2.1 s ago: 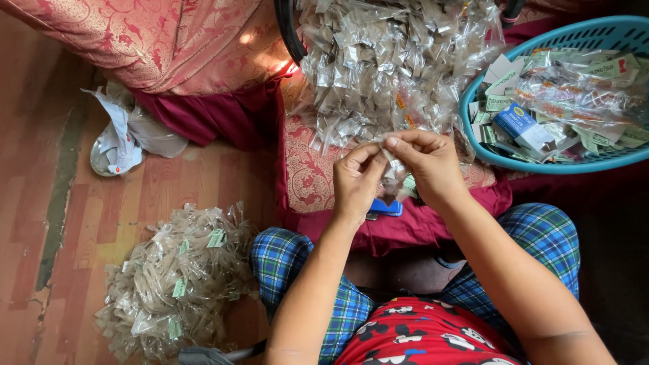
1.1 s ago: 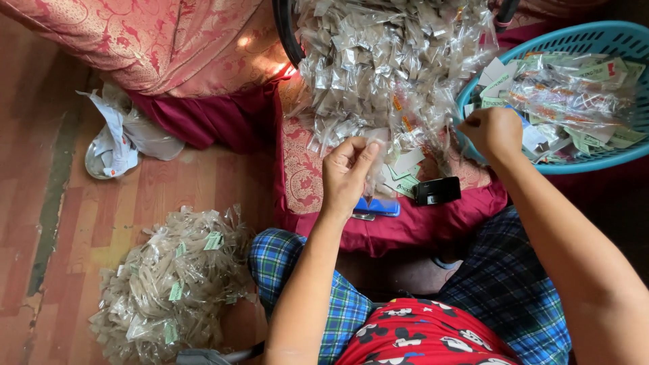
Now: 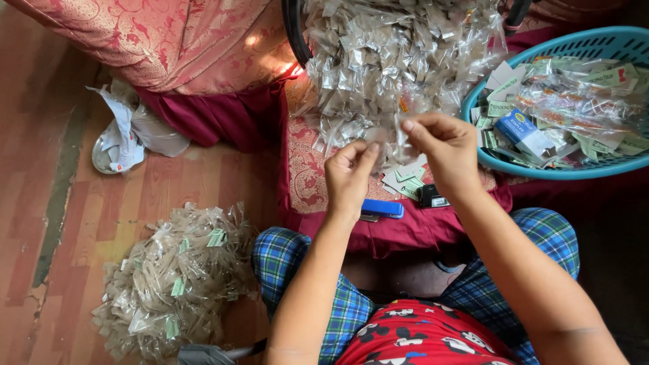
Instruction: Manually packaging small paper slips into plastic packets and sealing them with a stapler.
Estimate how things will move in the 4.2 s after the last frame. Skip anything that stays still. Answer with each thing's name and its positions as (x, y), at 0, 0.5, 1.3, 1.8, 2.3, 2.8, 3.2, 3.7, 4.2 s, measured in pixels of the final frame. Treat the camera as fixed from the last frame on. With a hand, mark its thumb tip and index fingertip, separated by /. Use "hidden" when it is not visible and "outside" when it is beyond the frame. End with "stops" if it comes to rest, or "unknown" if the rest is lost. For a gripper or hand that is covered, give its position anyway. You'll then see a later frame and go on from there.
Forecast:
bunch of clear plastic packets: (377, 150) (389, 172) (345, 150) (368, 163) (382, 168) (379, 157) (390, 173) (399, 167) (494, 163)
left hand: (380, 147)/(384, 152) (390, 147)/(392, 153) (346, 134)/(356, 138) (367, 144)/(372, 153) (391, 155)/(394, 160) (374, 141)/(382, 148) (388, 149)/(394, 150) (420, 164)/(413, 150) (415, 166)/(420, 166)
right hand: (401, 127)/(401, 124) (386, 139)/(386, 135) (440, 149)/(458, 148) (443, 141)/(445, 141) (392, 169)/(396, 171) (390, 143)/(391, 134) (383, 140)/(383, 137) (388, 147)/(389, 140) (536, 107)/(531, 109)

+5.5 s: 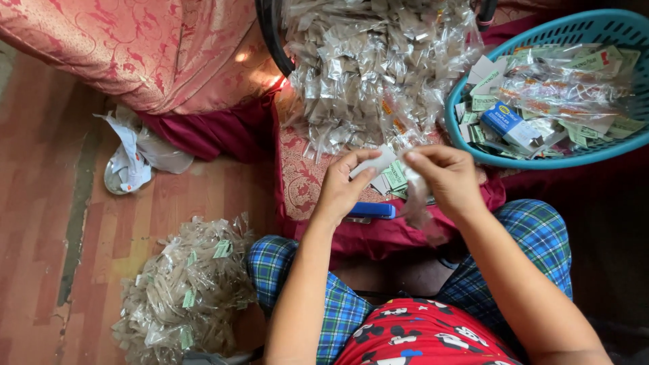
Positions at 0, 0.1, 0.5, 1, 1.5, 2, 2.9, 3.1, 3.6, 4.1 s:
blue stapler: (371, 211) (371, 211) (371, 211) (371, 211) (354, 209) (373, 121) (346, 118) (349, 122) (352, 123) (349, 212)
bunch of clear plastic packets: (416, 195) (401, 198) (390, 196) (376, 188) (309, 163) (314, 164) (351, 179) (353, 170) (352, 180) (295, 164)
green and white paper label: (373, 162) (369, 164) (365, 165) (367, 159) (279, 143) (295, 144) (341, 152) (342, 152) (337, 157) (286, 152)
left hand: (378, 168)/(378, 148) (374, 172)/(367, 143) (364, 169)/(352, 129) (383, 168)/(380, 168) (294, 146)/(296, 160) (306, 149)/(304, 156) (343, 157)/(339, 160) (346, 159)/(339, 168) (336, 157)/(334, 168) (281, 152)/(280, 154)
right hand: (407, 153)/(409, 149) (387, 161)/(389, 155) (376, 169)/(386, 142) (378, 160)/(382, 160) (358, 216)/(362, 190) (356, 133)/(366, 113) (360, 76)/(347, 106) (363, 82)/(352, 108) (364, 86)/(355, 114) (350, 225)/(350, 202)

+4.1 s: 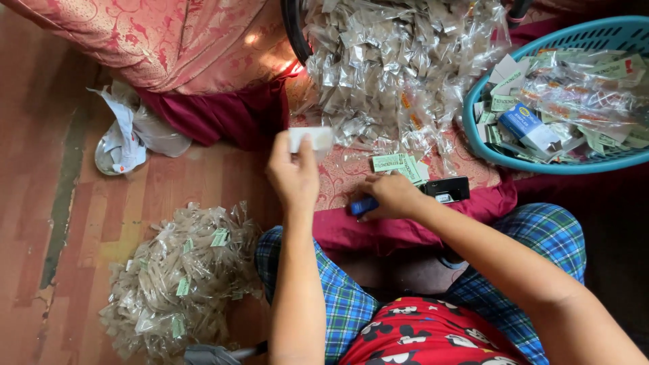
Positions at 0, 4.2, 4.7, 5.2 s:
bunch of clear plastic packets: (319, 152) (349, 178) stops
right hand: (364, 219)/(365, 195) (470, 83)/(473, 80) (468, 83)/(471, 80) (454, 97)/(455, 95)

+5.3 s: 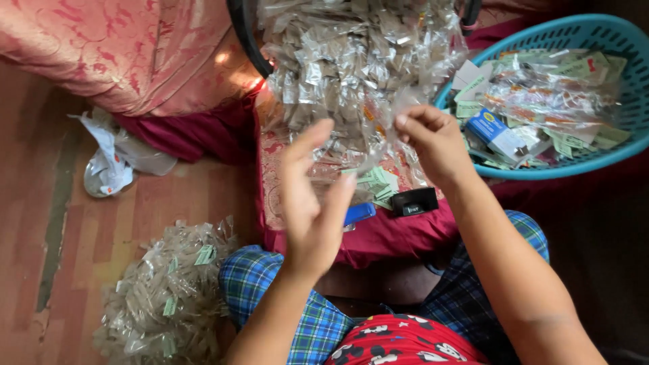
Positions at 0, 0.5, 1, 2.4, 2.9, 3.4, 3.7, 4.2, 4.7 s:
bunch of clear plastic packets: (393, 127) (356, 183) (358, 190) (297, 164) (297, 160) (305, 161) (301, 167) (317, 176) (333, 175)
left hand: (346, 176)/(323, 133) (362, 180)/(360, 179) (359, 189)/(362, 193) (299, 165)/(308, 171) (297, 162)/(304, 161) (305, 164)/(313, 169) (302, 168)/(309, 173) (317, 172)/(322, 178) (337, 180)/(340, 184)
right hand: (399, 121)/(399, 123) (352, 162)/(354, 158) (354, 176)/(352, 165) (367, 73)/(375, 61) (394, 9)/(396, 4) (421, 135)/(423, 133) (418, 136)/(424, 131) (382, 118)/(387, 113) (346, 150)/(339, 147)

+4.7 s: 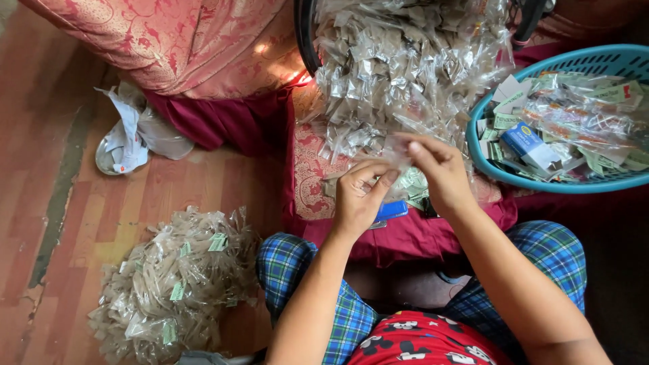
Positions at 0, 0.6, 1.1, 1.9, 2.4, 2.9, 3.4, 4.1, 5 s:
bunch of clear plastic packets: (391, 164) (384, 190) (387, 176) (378, 175) (397, 170) (400, 166) (390, 183) (392, 175) (369, 160)
left hand: (396, 169)/(399, 173) (375, 163)/(383, 164) (388, 164)/(393, 160) (377, 161)/(385, 166) (401, 174)/(400, 179) (397, 172)/(397, 174) (381, 160)/(388, 162) (395, 171)/(399, 172) (372, 161)/(379, 167)
right hand: (407, 142)/(398, 138) (373, 157)/(378, 139) (385, 152)/(382, 150) (401, 127)/(408, 119) (398, 141)/(407, 130) (416, 137)/(404, 122) (384, 168)/(387, 160) (388, 155)/(389, 151) (440, 82)/(451, 79)

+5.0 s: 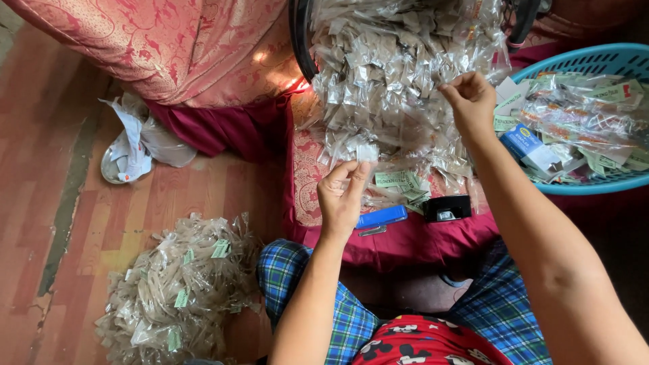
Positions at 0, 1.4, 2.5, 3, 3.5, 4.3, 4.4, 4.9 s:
blue stapler: (381, 218) (381, 218) (381, 218) (381, 218) (381, 218) (369, 217) (379, 206) (395, 114)
bunch of clear plastic packets: (365, 164) (385, 188) (398, 200) (390, 194) (391, 194) (324, 171) (323, 170) (378, 186)
green and white paper label: hidden hidden (363, 150) (376, 149) (386, 156) (309, 140) (307, 139) (368, 155)
left hand: (368, 165)/(376, 171) (381, 171)/(389, 175) (355, 157)/(353, 152) (382, 164)/(381, 167) (386, 167)/(386, 167) (308, 153)/(308, 165) (305, 152)/(305, 165) (367, 166)/(364, 181)
right hand: (437, 85)/(447, 81) (382, 162)/(379, 155) (390, 156)/(394, 151) (380, 156)/(416, 113) (383, 162)/(386, 155) (372, 226)/(373, 207) (371, 210)/(382, 197) (383, 92)/(369, 88)

